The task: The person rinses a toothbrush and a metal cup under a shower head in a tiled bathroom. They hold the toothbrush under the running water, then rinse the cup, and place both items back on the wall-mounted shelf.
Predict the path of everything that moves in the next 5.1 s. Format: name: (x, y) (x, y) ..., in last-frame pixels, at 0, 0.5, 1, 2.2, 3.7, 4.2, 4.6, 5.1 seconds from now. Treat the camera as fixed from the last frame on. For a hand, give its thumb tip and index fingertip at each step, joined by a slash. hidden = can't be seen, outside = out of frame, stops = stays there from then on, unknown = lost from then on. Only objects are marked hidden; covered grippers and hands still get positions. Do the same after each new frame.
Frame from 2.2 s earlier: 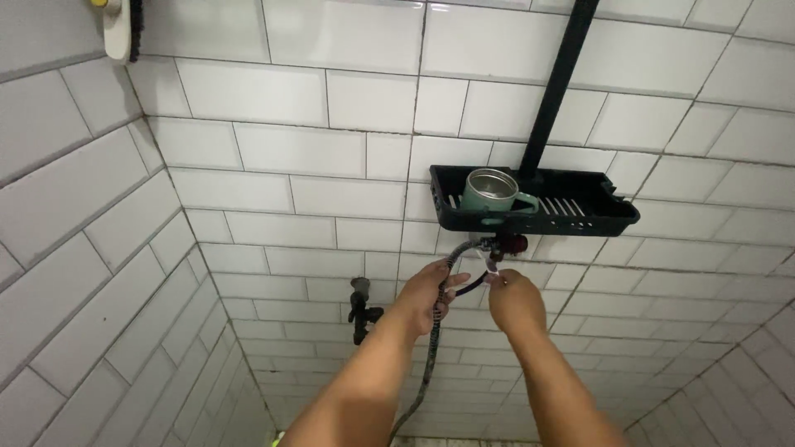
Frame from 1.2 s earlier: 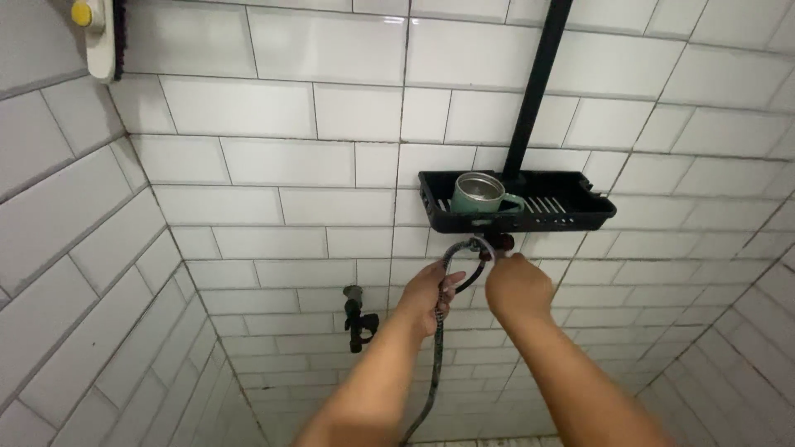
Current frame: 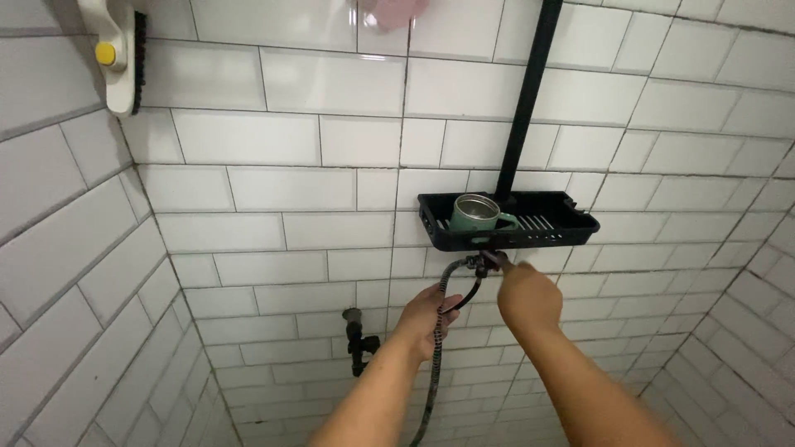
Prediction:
white and purple toothbrush: (498, 261) (510, 271) (500, 277) (487, 282) (464, 316) (551, 209) (494, 216) (532, 313)
left hand: (437, 294)/(442, 285) (437, 295)/(441, 287) (436, 299)/(440, 288) (426, 299)/(448, 301) (414, 288)/(450, 312) (427, 288)/(451, 305) (431, 290)/(454, 310) (441, 314)/(453, 318)
right hand: (518, 278)/(504, 260) (537, 289)/(517, 267) (520, 303)/(504, 276) (497, 296)/(484, 281) (475, 326)/(465, 310) (567, 214)/(572, 223) (522, 208)/(531, 212) (549, 324)/(541, 338)

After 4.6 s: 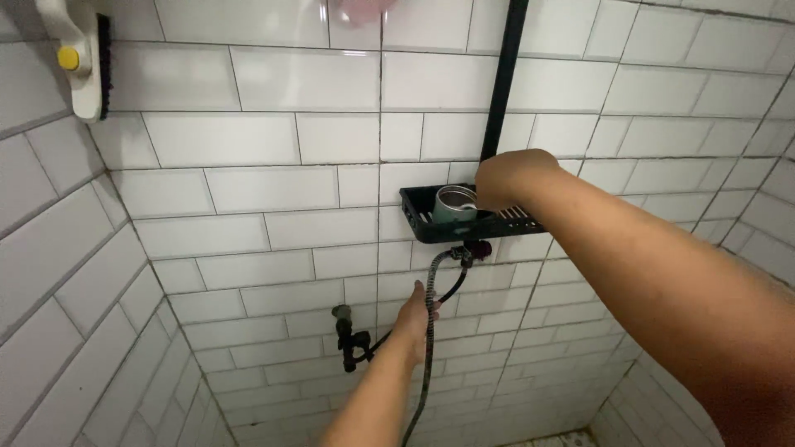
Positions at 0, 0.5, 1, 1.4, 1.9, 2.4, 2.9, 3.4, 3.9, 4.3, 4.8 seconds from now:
white and purple toothbrush: (472, 206) (513, 298) (487, 285) (487, 271) (499, 312) (546, 296) (522, 280) (496, 270) (495, 282) (495, 275) (484, 273)
ribbed metal shower hose: (429, 345) (427, 348) (435, 354) (441, 351) (443, 356) (436, 356) (433, 349) stops
left hand: (416, 281)/(440, 300) (427, 304)/(439, 307) (433, 309)/(438, 312) (435, 305)/(439, 307) (439, 295)/(437, 300) (435, 294)/(433, 296) (437, 294)/(439, 300) (434, 295)/(438, 311) (436, 291)/(438, 300) (435, 295)/(436, 300) (432, 297)/(435, 299)
right hand: (499, 197)/(508, 201) (529, 308)/(523, 322) (495, 293)/(493, 291) (496, 275)/(495, 273) (518, 312)/(520, 319) (558, 308)/(552, 326) (539, 296)/(534, 306) (500, 275)/(503, 283) (503, 288)/(505, 293) (501, 277)/(508, 285) (492, 279)/(497, 287)

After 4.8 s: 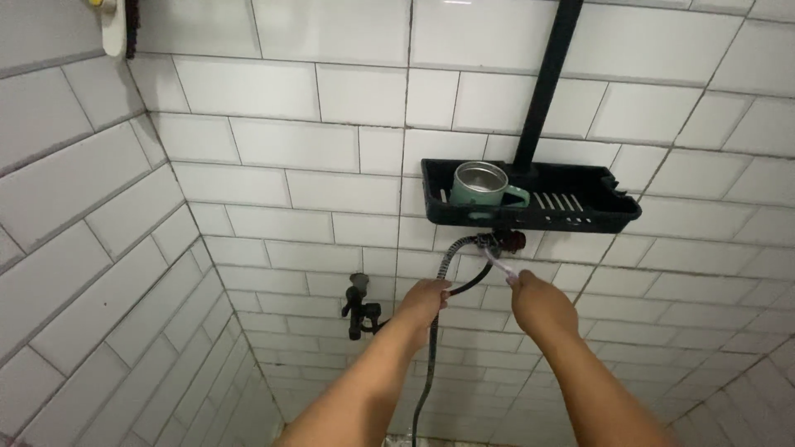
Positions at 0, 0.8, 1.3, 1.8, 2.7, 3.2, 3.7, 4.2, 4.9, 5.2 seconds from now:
white and purple toothbrush: (507, 269) (512, 276) (517, 279) (527, 267) (522, 350) (489, 281) (490, 280) (487, 267) (492, 271) (495, 272)
right hand: (514, 278)/(521, 288) (516, 286)/(525, 298) (521, 287)/(531, 297) (532, 272)/(545, 283) (529, 352)/(526, 384) (495, 282)/(482, 298) (497, 282)/(484, 298) (496, 268)/(481, 280) (501, 271)/(489, 286) (501, 274)/(487, 288)

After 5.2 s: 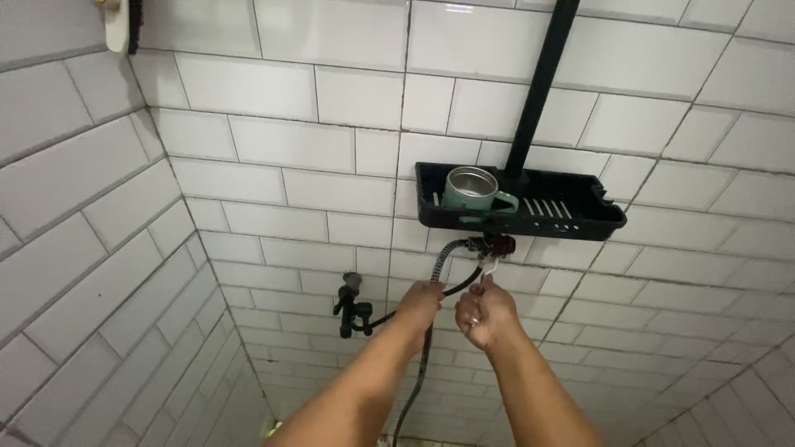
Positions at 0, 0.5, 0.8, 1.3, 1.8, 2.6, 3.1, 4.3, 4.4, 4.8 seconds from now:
white and purple toothbrush: (484, 277) (482, 291) (481, 278) (475, 273) (473, 278) (499, 286) (494, 279) (517, 298) (513, 285) (516, 299)
right hand: (490, 279)/(476, 291) (485, 285)/(472, 302) (488, 282)/(473, 295) (483, 277)/(467, 289) (481, 282)/(457, 283) (507, 296)/(516, 302) (498, 282)/(509, 295) (519, 298)/(530, 314) (513, 291)/(526, 307) (518, 301)/(527, 312)

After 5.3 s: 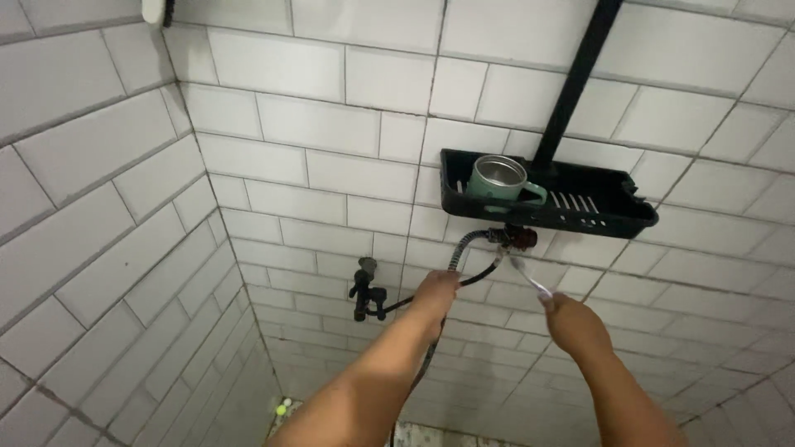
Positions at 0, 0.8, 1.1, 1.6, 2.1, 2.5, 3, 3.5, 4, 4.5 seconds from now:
white and purple toothbrush: (539, 288) (530, 285) (526, 285) (516, 293) (526, 301) (555, 189) (514, 183) (543, 181) (602, 176) (615, 180)
green metal mug: (497, 180) (497, 180) (497, 180) (497, 180) (497, 180) (497, 180) (497, 180) (497, 180) (491, 185) (473, 176)
ribbed metal shower hose: (436, 339) (448, 333) (453, 335) (448, 337) (451, 330) (453, 328) (426, 326) stops
left hand: (455, 275)/(459, 287) (456, 280)/(462, 280) (461, 281)/(463, 284) (457, 294)/(458, 304) (461, 290)/(450, 285) (459, 277)/(455, 268) (387, 276)/(393, 270) (456, 281)/(467, 278) (550, 207)/(554, 208) (507, 184)/(530, 182)
right hand: (544, 296)/(551, 306) (536, 294)/(543, 307) (532, 293)/(536, 308) (520, 303)/(525, 321) (538, 308)/(547, 336) (573, 194)/(582, 221) (521, 195)/(544, 204) (545, 181)/(569, 209) (610, 178)/(619, 208) (625, 186)/(625, 216)

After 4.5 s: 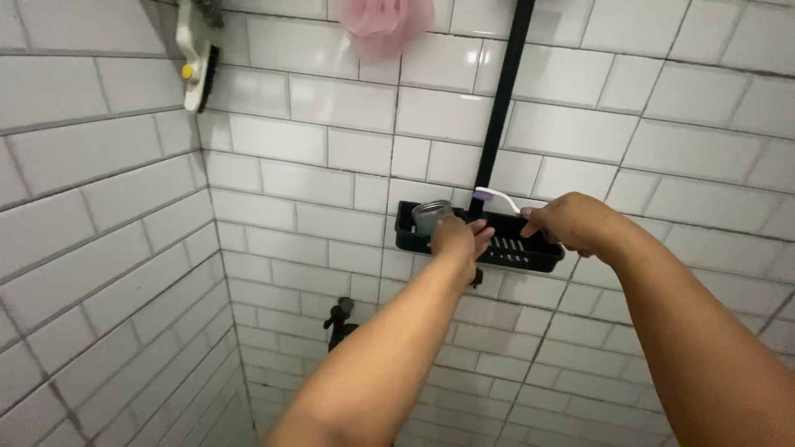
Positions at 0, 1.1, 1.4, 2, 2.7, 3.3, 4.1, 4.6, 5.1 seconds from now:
white and purple toothbrush: (517, 210) (352, 287) (371, 330) (398, 372) (386, 380) (381, 385) (386, 384) (393, 379) (391, 374)
green metal mug: (431, 217) (333, 291) (320, 326) (332, 335) (340, 336) (340, 330) (334, 337) (330, 342) (325, 342)
left hand: (450, 219)/(470, 218) (306, 282)/(304, 306) (294, 324)/(291, 350) (312, 341)/(311, 365) (320, 340)/(319, 366) (320, 333)/(319, 358) (315, 341)/(316, 364) (310, 348)/(308, 370) (306, 348)/(303, 371)
right hand: (521, 212)/(530, 237) (358, 287)/(373, 289) (385, 334)/(386, 348) (398, 380)/(403, 383) (391, 390)/(388, 394) (384, 390)/(387, 393) (386, 404)/(388, 397) (392, 391)/(399, 386) (393, 387)/(401, 383)

